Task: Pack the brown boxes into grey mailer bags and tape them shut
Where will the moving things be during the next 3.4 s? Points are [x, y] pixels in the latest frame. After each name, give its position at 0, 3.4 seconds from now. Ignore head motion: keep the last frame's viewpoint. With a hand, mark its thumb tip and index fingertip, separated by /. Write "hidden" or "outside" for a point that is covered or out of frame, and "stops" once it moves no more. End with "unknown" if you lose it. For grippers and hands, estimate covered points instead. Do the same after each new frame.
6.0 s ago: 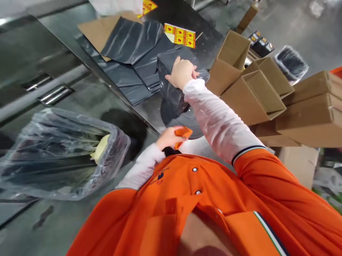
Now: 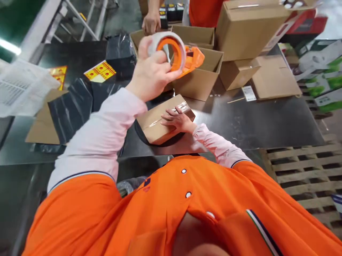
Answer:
sealed brown cardboard box: [165, 119] [120, 117]
grey mailer bag: [72, 110] [99, 99]
left hand: [177, 66]/[179, 76] [90, 110]/[95, 108]
right hand: [170, 133]/[160, 123] [92, 86]/[100, 87]

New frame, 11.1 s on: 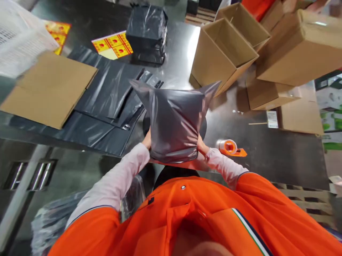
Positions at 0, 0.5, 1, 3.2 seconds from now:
grey mailer bag: hidden [170, 158] [181, 127] [177, 114]

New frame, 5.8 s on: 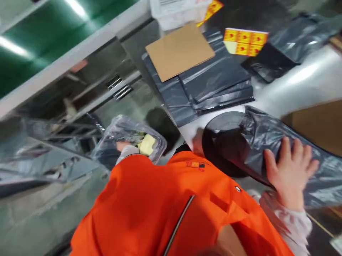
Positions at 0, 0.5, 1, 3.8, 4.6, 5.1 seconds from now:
orange tape dispenser: [261, 207] [261, 207] [261, 207] [261, 207] [289, 144] [265, 118]
grey mailer bag: [291, 153] [282, 152] [261, 145] [228, 153] stops
right hand: [266, 151]/[284, 134] [264, 147]/[281, 135] [257, 142]/[273, 131] [236, 180]/[232, 181] [305, 186]/[317, 175] [298, 134]/[290, 134]

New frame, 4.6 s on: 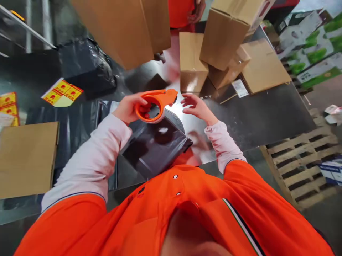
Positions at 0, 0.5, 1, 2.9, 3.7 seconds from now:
orange tape dispenser: [155, 104] [132, 105] [144, 112] hidden [131, 162]
grey mailer bag: [156, 146] [156, 146] [156, 146] [139, 140] [135, 131]
left hand: [146, 102]/[154, 96] [120, 107]/[127, 99] [130, 109]/[138, 104] unknown
right hand: [181, 113]/[181, 98] [142, 99]/[148, 99] [157, 103]/[162, 104] [154, 165]/[148, 151] [129, 157]/[119, 142]

